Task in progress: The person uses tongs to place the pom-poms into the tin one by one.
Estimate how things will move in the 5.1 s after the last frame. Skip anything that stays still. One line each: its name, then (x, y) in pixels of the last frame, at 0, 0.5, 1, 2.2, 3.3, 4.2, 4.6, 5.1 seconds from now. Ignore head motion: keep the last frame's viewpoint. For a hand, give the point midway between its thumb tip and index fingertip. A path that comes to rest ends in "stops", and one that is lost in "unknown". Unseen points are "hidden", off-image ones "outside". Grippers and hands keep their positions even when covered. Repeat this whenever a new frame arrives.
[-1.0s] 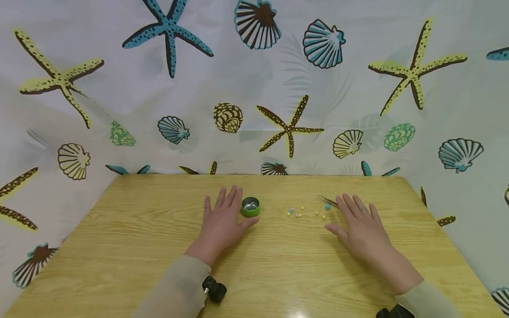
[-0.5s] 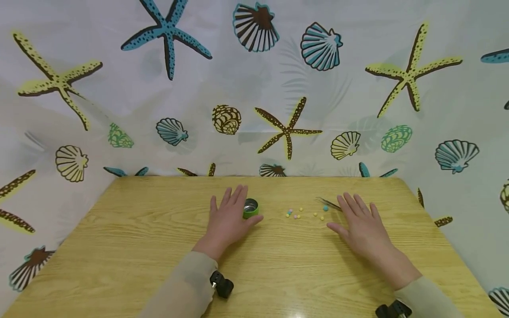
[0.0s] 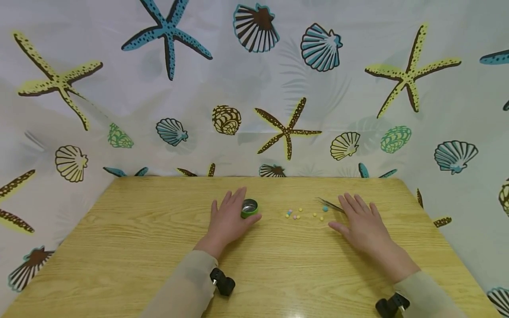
small green round tin: (250, 208) (249, 208) (252, 210) (263, 217) stops
metal tweezers: (332, 205) (332, 205) (332, 205) (333, 206) (329, 205) (338, 201) (343, 205) (345, 209)
left hand: (240, 197) (239, 202) (243, 205) (253, 211) stops
right hand: (313, 204) (314, 203) (315, 201) (317, 201) (314, 203) (322, 198) (325, 201) (326, 204)

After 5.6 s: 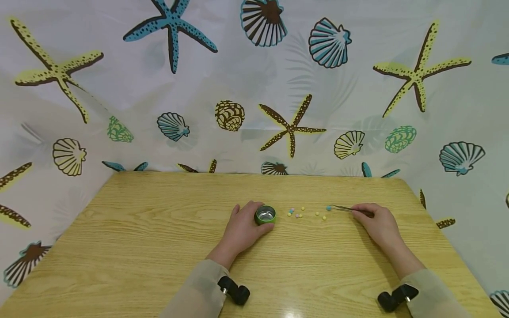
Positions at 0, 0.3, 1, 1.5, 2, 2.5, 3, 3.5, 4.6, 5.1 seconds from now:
metal tweezers: (352, 209) (352, 209) (350, 206) (334, 200) (313, 200) (297, 204) (292, 207) (304, 203) (345, 211) (348, 215)
large blue pom-pom: (328, 208) (329, 209) (329, 205) (312, 200) (290, 200) (275, 206) hidden hidden hidden hidden
right hand: (329, 204) (330, 205) (329, 201) (316, 196) (296, 196) (281, 200) (276, 202) (287, 200) (323, 206) (327, 209)

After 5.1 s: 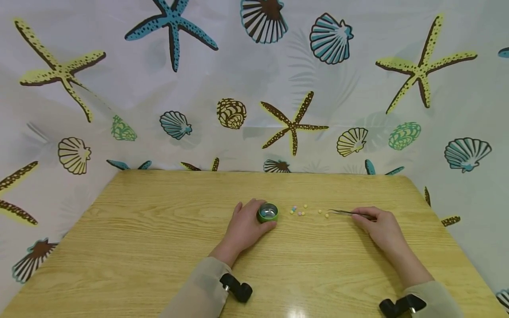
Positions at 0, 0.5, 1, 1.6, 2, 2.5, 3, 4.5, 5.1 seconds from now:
metal tweezers: (351, 213) (352, 215) (352, 216) (352, 216) (352, 217) (349, 213) (329, 203) (295, 206) (307, 200)
yellow pom-pom: (327, 215) (327, 215) (326, 216) (326, 216) (326, 216) (323, 211) (304, 202) (271, 211) hidden
right hand: (329, 207) (330, 210) (330, 210) (329, 211) (329, 211) (325, 207) (310, 199) (280, 201) (290, 196)

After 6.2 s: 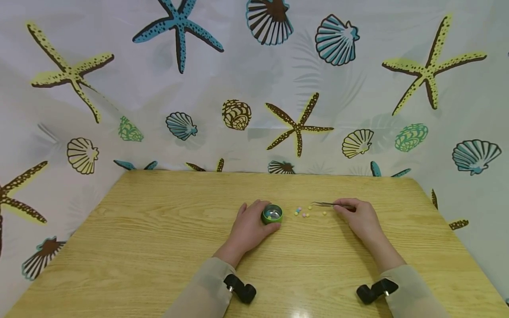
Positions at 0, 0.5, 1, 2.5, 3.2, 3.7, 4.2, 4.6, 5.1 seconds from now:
metal tweezers: (333, 204) (333, 206) (333, 206) (324, 201) (302, 203) (299, 207) (302, 203) (314, 198) (336, 199)
yellow pom-pom: (310, 208) (310, 208) (310, 208) (300, 202) (278, 206) (276, 210) hidden hidden hidden
right hand: (313, 200) (313, 201) (313, 201) (306, 197) (287, 198) (283, 202) (287, 199) (298, 195) (316, 195)

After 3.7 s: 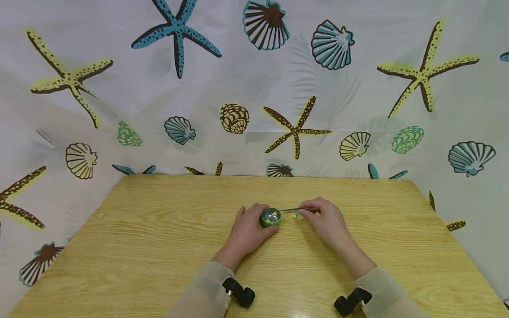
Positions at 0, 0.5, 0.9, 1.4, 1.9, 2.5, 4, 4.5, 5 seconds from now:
metal tweezers: (297, 209) (301, 206) (312, 201) (335, 201) (347, 209) (347, 212) (344, 214) (344, 211) (331, 205)
yellow pom-pom: (323, 215) (323, 215) (323, 215) (323, 215) (323, 215) (323, 215) (320, 216) (320, 212) (307, 205)
right hand: (282, 204) (285, 202) (296, 197) (315, 197) (325, 203) (325, 207) (322, 209) (323, 206) (312, 200)

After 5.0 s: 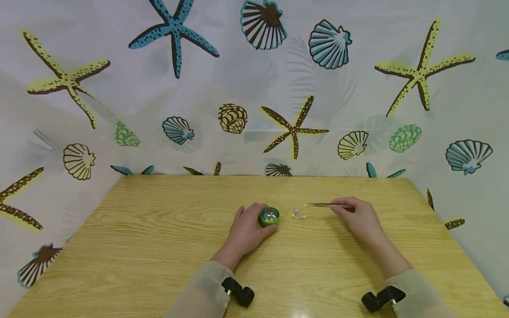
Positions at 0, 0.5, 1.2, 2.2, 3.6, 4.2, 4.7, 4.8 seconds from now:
metal tweezers: (329, 204) (309, 202) (296, 207) (305, 202) (319, 206) stops
yellow pom-pom: (305, 205) (286, 205) (273, 211) hidden hidden hidden hidden hidden
right hand: (311, 200) (293, 198) (281, 202) (289, 198) (300, 202) stops

